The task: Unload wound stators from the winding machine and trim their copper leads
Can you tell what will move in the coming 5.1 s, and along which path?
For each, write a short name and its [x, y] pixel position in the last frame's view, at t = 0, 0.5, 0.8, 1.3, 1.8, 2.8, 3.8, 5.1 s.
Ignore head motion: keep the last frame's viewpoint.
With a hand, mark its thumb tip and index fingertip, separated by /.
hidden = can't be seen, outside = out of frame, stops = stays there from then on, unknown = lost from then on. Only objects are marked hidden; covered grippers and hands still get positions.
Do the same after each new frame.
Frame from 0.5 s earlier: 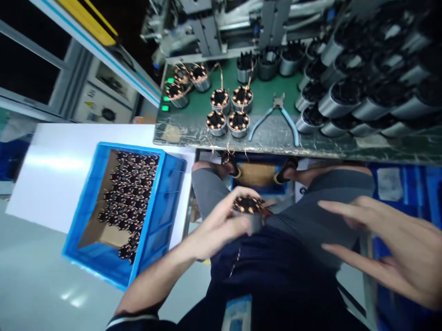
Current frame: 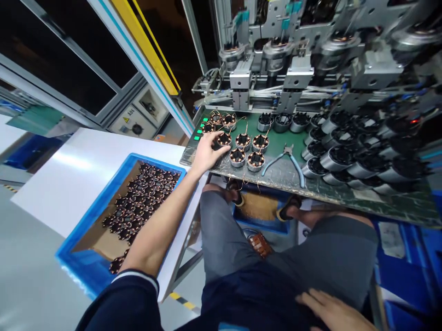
copper-wound stator: [208, 128] [206, 132] [193, 149] [265, 244] [270, 247] [273, 238] [286, 264] [285, 266]
left hand: [229, 148]/[222, 135] [214, 138]/[203, 130] [214, 153]/[199, 147] [289, 272]/[276, 233] [304, 277]/[283, 251] [284, 243]/[284, 240] unknown

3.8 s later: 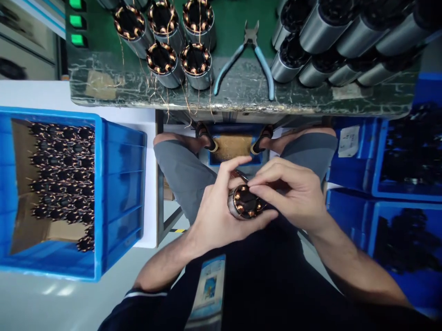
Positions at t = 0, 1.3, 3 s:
copper-wound stator: [246, 201] [244, 203] [266, 236]
right hand: [251, 189]/[249, 187] [283, 199]/[286, 186] [292, 231]/[300, 243]

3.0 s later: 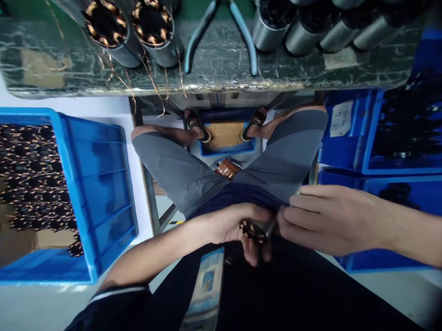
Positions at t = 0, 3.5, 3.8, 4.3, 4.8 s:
copper-wound stator: [256, 229] [73, 38] stops
copper-wound stator: hidden outside [165, 186] [190, 192] [233, 197]
right hand: [282, 222]/[290, 232] [245, 198]/[232, 186] unknown

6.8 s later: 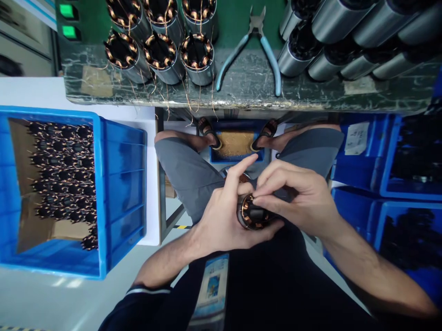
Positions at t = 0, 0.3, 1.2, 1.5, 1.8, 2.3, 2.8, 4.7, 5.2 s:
copper-wound stator: [253, 211] [250, 214] [242, 204] [257, 222] [257, 226] [272, 219] [291, 225] [90, 60] [90, 60]
left hand: [275, 225]/[255, 155] [271, 221]/[251, 159] [252, 205]/[251, 194] [266, 219]/[264, 206] [285, 247]/[278, 203] [281, 250]/[271, 220] [281, 226]/[297, 219] outside outside
right hand: [254, 201]/[260, 197] [258, 205]/[262, 196] [276, 195]/[259, 183] [271, 210]/[266, 212] [296, 232]/[310, 250] [287, 223]/[293, 231] [317, 246]/[315, 250] unknown

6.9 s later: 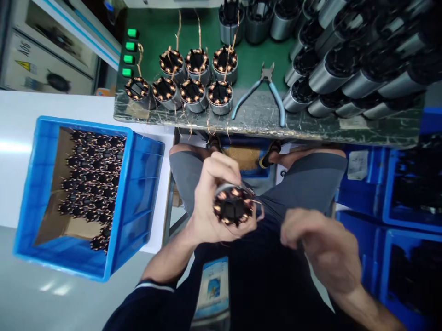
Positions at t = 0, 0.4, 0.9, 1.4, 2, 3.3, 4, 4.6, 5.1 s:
copper-wound stator: [233, 205] [252, 208] [248, 206] [223, 201] [248, 225] [251, 223] [252, 243] [266, 234] [283, 241]
left hand: [269, 224]/[235, 185] [262, 227]/[268, 198] [252, 205]/[261, 194] [257, 212]/[237, 190] [268, 240]/[254, 195] [269, 234]/[264, 219] [268, 247]/[262, 234] [275, 270]/[267, 225] [276, 243]/[288, 246]

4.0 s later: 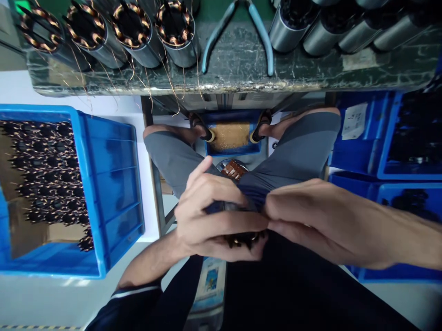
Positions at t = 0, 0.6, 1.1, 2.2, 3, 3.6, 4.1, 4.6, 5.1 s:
copper-wound stator: [242, 226] [260, 210] [278, 216] [261, 199] [241, 206] [175, 196] [205, 191] [216, 195] [211, 160]
blue-handled cutting pliers: [240, 17] [240, 17] [240, 17] [240, 17] [229, 17] outside [270, 194] [263, 186] [237, 157]
left hand: [262, 226]/[254, 214] [272, 244]/[261, 200] [272, 219]/[285, 221] [271, 203]/[279, 192] [246, 195]/[251, 203] [194, 197]/[189, 183] [245, 192]/[206, 169] [253, 195]/[223, 176] [221, 161]/[206, 154]
right hand: [272, 219]/[292, 230] [277, 204]/[290, 215] [306, 242]/[303, 231] [307, 253]/[302, 223] [226, 16]/[239, 36] unknown

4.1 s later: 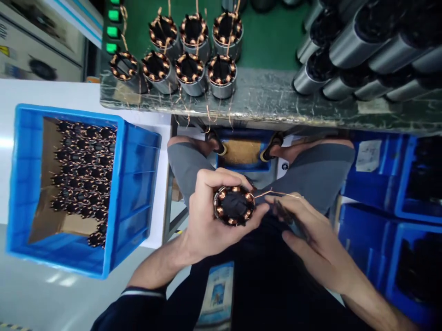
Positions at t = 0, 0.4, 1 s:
copper-wound stator: [233, 205] [243, 210] [228, 174]
blue-handled cutting pliers: [285, 216] [279, 207] [250, 174]
left hand: [267, 211]/[241, 187] [274, 215]/[254, 195] [237, 177]/[225, 169]
right hand: [283, 231]/[269, 202] [281, 224]/[264, 192] [241, 178]/[239, 180]

